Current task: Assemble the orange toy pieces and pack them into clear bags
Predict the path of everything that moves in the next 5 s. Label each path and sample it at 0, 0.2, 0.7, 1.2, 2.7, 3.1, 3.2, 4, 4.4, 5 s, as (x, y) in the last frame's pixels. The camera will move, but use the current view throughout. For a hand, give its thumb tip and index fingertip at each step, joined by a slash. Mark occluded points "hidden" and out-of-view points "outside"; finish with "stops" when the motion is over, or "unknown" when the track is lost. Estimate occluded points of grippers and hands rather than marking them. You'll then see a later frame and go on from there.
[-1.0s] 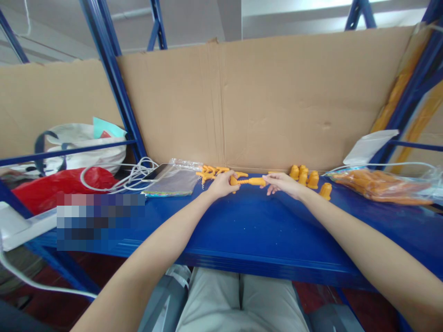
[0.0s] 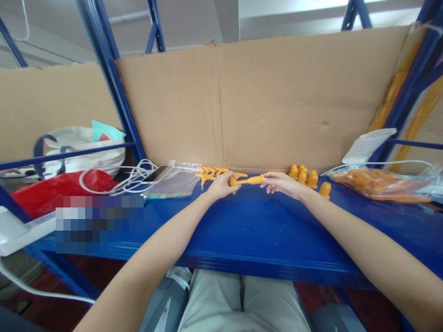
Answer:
orange T-handle corkscrew: (237, 183) (243, 173) (268, 171) stops
orange bell-shaped sleeve: (256, 180) (262, 172) (277, 179) (270, 180) (272, 180) (272, 180) (272, 180) hidden hidden hidden
orange T-handle corkscrew: (239, 175) (239, 175) (239, 175) (239, 175) (235, 183) (239, 184) (239, 184) (240, 185) stops
orange bell-shaped sleeve: (325, 190) (325, 190) (325, 190) (325, 190) (321, 193) (274, 191) (267, 191) (270, 186) (269, 185) (264, 186)
left hand: (239, 186)/(236, 181) (241, 180)/(237, 169) (235, 190)/(234, 186) (235, 189)/(236, 190) (236, 190)/(237, 183) (236, 190)/(238, 182) (236, 190)/(237, 183) (238, 190)/(240, 186) (235, 192)/(239, 191) (240, 187)/(242, 184)
right hand: (260, 180)/(259, 178) (265, 172)/(265, 170) (276, 176)/(273, 171) (271, 180)/(269, 179) (302, 183)/(307, 185) (267, 197)/(273, 195) (264, 198)/(270, 197) (275, 187)/(271, 183) (273, 185)/(268, 185) (266, 190)/(260, 179)

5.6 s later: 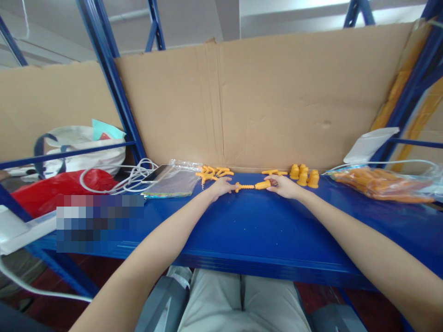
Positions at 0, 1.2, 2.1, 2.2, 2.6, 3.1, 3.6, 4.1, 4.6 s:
right hand: (268, 188)/(262, 181) (261, 181)/(265, 187) (261, 178)/(265, 190) (262, 174)/(266, 190) (264, 170)/(264, 189) (262, 172)/(265, 189) (261, 176)/(263, 187) (260, 181)/(261, 182) (261, 177)/(263, 182)

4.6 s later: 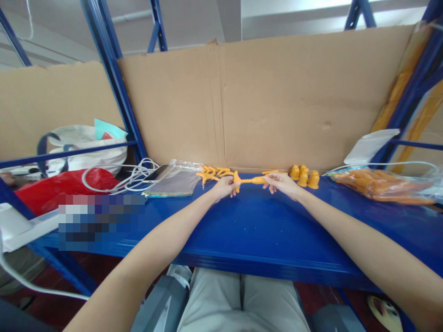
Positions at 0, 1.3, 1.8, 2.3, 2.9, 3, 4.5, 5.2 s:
orange T-handle corkscrew: (240, 182) (246, 181) (245, 181) (240, 178) (270, 165) (266, 167) (266, 173) (267, 172)
orange bell-shaped sleeve: (259, 180) (266, 179) (265, 182) (260, 176) (280, 171) (273, 174) (268, 181) (268, 180)
orange T-handle corkscrew: hidden (213, 179) (213, 179) (213, 179) (213, 179) (213, 179) (214, 181) (228, 187)
left hand: (241, 184)/(238, 186) (249, 182)/(245, 185) (248, 184)/(242, 184) (244, 180)/(239, 180) (238, 188)/(241, 190) (238, 189)/(241, 190) (221, 184)/(225, 185) (230, 184)/(229, 179)
right hand: (261, 177)/(264, 182) (269, 170)/(272, 180) (268, 172)/(265, 183) (262, 171)/(263, 175) (273, 172)/(275, 167) (269, 176)/(271, 171) (273, 179)/(267, 172) (310, 171)/(314, 168)

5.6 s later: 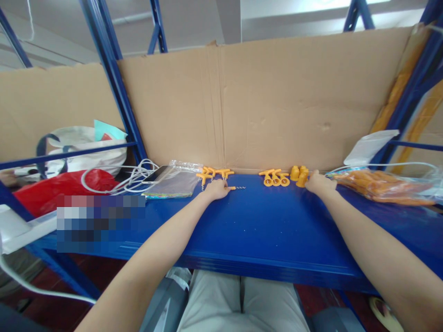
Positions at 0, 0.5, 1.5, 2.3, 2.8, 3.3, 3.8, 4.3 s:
orange bell-shaped sleeve: (310, 182) (306, 181) (278, 184) (276, 189) (256, 186) (263, 184) (258, 185) (257, 184)
left hand: (230, 188)/(227, 189) (232, 189)/(230, 190) (234, 191)/(233, 192) (235, 190)/(229, 184) (232, 192)/(230, 191) (234, 190)/(231, 186) (236, 189)/(236, 185) (237, 188)/(237, 183)
right hand: (305, 179)/(311, 176) (307, 172)/(308, 176) (277, 173)/(279, 180) (271, 194)/(277, 194) (254, 192)/(258, 192) (266, 187)/(263, 183) (257, 187)/(250, 182) (260, 184)/(259, 181)

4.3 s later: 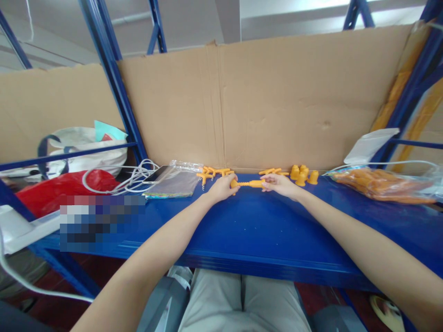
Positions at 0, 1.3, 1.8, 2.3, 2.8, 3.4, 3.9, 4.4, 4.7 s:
orange T-handle corkscrew: (237, 184) (237, 183) (239, 184) (241, 184) (237, 182) (238, 182) (238, 181) (254, 161) (266, 165)
orange bell-shaped sleeve: (257, 184) (257, 182) (260, 182) (261, 185) (257, 179) (258, 180) (258, 180) (274, 165) (280, 168)
left hand: (237, 187)/(237, 183) (238, 186)/(237, 182) (240, 187)/(239, 183) (241, 188)/(241, 183) (237, 185)/(236, 181) (238, 186)/(237, 182) (237, 184)/(238, 180) (240, 183)/(241, 169) (240, 185)/(243, 175)
right hand: (260, 183)/(259, 181) (260, 179)/(260, 183) (261, 173)/(262, 180) (263, 173)/(263, 186) (261, 183)/(258, 174) (258, 176)/(265, 187) (259, 173)/(264, 184) (272, 162)/(273, 169) (275, 169)/(279, 166)

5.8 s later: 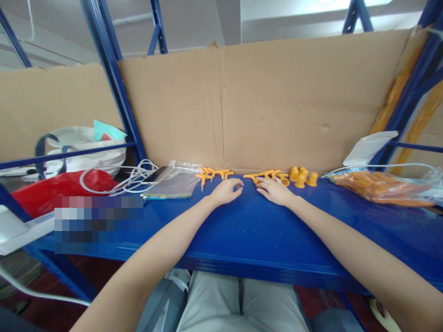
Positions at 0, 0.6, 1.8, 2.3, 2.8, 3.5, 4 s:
orange T-handle corkscrew: (204, 178) (204, 178) (204, 178) (204, 178) (204, 181) (217, 187) (229, 189)
left hand: (240, 189)/(244, 188) (239, 190)/(243, 190) (241, 192)/(243, 193) (221, 185)/(215, 181) (224, 183)/(225, 183) (217, 189)/(221, 182) (229, 190)/(228, 193)
right hand: (257, 189)/(255, 188) (260, 188)/(255, 183) (293, 183)/(296, 170) stops

